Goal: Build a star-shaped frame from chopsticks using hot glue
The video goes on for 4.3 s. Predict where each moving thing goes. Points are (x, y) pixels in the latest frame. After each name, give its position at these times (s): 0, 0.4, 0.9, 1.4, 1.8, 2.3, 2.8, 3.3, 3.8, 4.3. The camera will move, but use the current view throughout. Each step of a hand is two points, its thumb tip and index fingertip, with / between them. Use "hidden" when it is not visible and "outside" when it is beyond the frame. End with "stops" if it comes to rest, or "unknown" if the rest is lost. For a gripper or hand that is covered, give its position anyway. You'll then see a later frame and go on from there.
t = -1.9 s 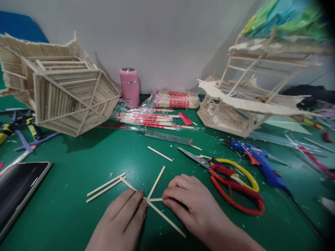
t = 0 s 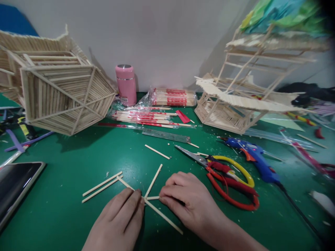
short chopstick piece: (103, 183) (103, 183) (103, 183) (103, 183) (103, 183) (103, 183) (93, 178) stops
short chopstick piece: (102, 189) (102, 189) (102, 189) (102, 189) (102, 189) (102, 189) (95, 179) stops
left hand: (135, 222)/(146, 203) (135, 222)/(145, 203) (136, 222)/(147, 201) (134, 218)/(147, 199) (134, 217)/(147, 199) (112, 200)/(113, 183) (97, 180)/(95, 181) (141, 216)/(151, 202) (144, 218)/(146, 197) (145, 220)/(146, 199)
right hand: (161, 195)/(160, 202) (161, 195)/(160, 201) (174, 195)/(171, 194) (169, 194)/(170, 201) (168, 194)/(169, 202) (176, 189)/(168, 180) (176, 188)/(167, 186) (174, 194)/(169, 195) (164, 196)/(164, 202) (162, 194)/(162, 201)

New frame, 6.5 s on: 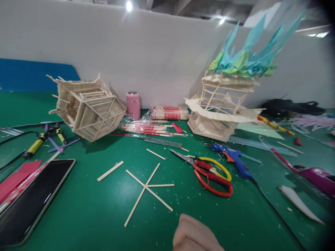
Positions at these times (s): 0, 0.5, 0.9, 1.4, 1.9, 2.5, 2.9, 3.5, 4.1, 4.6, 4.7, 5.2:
short chopstick piece: (155, 154) (155, 154) (155, 154) (155, 154) (155, 154) (156, 153) (155, 151) (158, 170) (148, 172) (155, 207) (157, 210) (156, 215)
short chopstick piece: (110, 170) (110, 170) (110, 170) (109, 170) (108, 183) (108, 185) (115, 184) (108, 187) stops
short chopstick piece: (111, 172) (111, 172) (111, 172) (110, 171) (109, 185) (109, 187) (115, 186) (111, 195) (109, 197) (107, 200) stops

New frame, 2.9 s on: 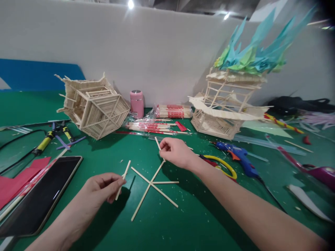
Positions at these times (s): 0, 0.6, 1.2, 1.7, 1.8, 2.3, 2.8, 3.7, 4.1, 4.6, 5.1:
short chopstick piece: (160, 149) (163, 167) (153, 169) (161, 203) (162, 206) (161, 210) (154, 206) (154, 203) (154, 207) stops
short chopstick piece: (122, 180) (114, 183) stops
short chopstick piece: (123, 182) (117, 191) (116, 194) (114, 198) stops
left hand: (127, 178)/(124, 190) (119, 191)/(114, 200) (141, 191)/(145, 193) (140, 195)/(149, 191) (141, 196)/(149, 192) (141, 198)/(149, 193) (139, 194)/(149, 181) (140, 194)/(152, 181) (138, 191)/(152, 183) (130, 188)/(135, 180) (128, 180)/(134, 177)
right hand: (162, 153)/(160, 152) (162, 167)/(162, 165) (153, 169)/(145, 153) (169, 211)/(156, 179) (170, 213)/(158, 184) (168, 218)/(170, 225) (158, 212)/(159, 218) (157, 206)/(160, 215) (191, 192)/(197, 210) (197, 198)/(201, 213) (195, 197)/(194, 200)

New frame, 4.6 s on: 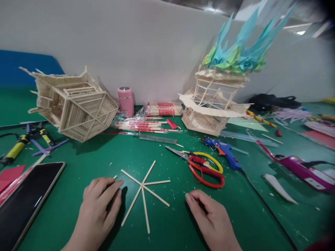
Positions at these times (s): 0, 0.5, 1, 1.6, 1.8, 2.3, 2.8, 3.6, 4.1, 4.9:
short chopstick piece: (146, 210) (146, 210) (146, 210) (146, 207) (149, 209) (153, 198) (156, 196) (159, 197) (156, 195) (155, 195)
left hand: (120, 193)/(124, 184) (117, 184)/(123, 180) (114, 217)/(120, 210) (131, 191)/(138, 190) (137, 184)/(143, 183) (135, 185)/(144, 183) (135, 185)/(143, 183) (139, 189)/(148, 185) (129, 186)/(139, 182) (130, 188)/(141, 185)
right hand: (187, 196)/(190, 210) (185, 195)/(184, 198) (176, 191)/(173, 191) (151, 214)/(151, 217) (158, 215)/(156, 219) (161, 199)/(160, 210) (161, 199)/(160, 203) (172, 208)/(169, 203) (171, 211)/(168, 204) (172, 210)/(168, 210)

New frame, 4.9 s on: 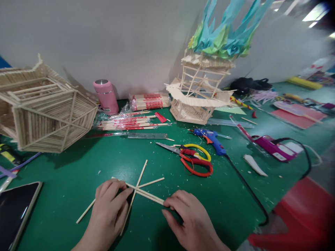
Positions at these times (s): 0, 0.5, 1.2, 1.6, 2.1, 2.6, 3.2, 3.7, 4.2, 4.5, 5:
short chopstick piece: (151, 198) (151, 202) (139, 215) (133, 213) (130, 214) (129, 214) (130, 214) (136, 213) (145, 211) (155, 214) (171, 214)
left hand: (124, 196)/(135, 191) (125, 197)/(137, 190) (124, 194)/(136, 192) (124, 196)/(136, 195) (125, 196)/(136, 196) (125, 196)/(136, 196) (121, 196)/(135, 194) (122, 195)/(137, 189) (122, 187)/(133, 184) (128, 184)/(130, 190) (131, 186)/(133, 190)
right hand: (168, 208)/(164, 209) (165, 210)/(166, 215) (144, 222)/(143, 222) (136, 236)/(135, 215) (129, 235)/(133, 209) (127, 234)/(134, 209) (128, 237)/(135, 218) (141, 232)/(142, 222) (154, 225)/(154, 224) (171, 223)/(170, 229) (178, 202)/(174, 204)

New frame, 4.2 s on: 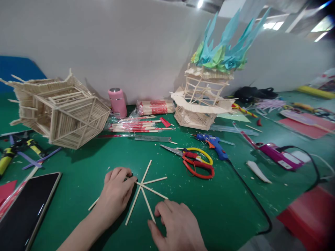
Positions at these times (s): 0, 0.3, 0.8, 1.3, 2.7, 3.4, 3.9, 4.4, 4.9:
star-shaped chopstick frame: (141, 185) (141, 185) (142, 185) (142, 185) (144, 187) (143, 196) (148, 204) stops
short chopstick piece: (149, 206) (158, 210) (173, 212) (173, 212) (173, 212) (172, 210) (182, 208) (186, 200) (186, 198)
left hand: (129, 182)/(138, 180) (134, 180)/(136, 186) (137, 181)/(138, 186) (139, 184)/(139, 189) (140, 187)/(140, 193) (136, 196)/(139, 202) (141, 207)/(142, 214) (144, 208)/(143, 217) (142, 211)/(147, 207)
right hand: (157, 219)/(157, 218) (173, 218)/(172, 225) (179, 198)/(176, 201) (147, 180)/(151, 184) (148, 183)/(151, 184) (169, 200)/(171, 204) (182, 205)/(183, 211) (186, 193)/(182, 196) (196, 162)/(193, 155)

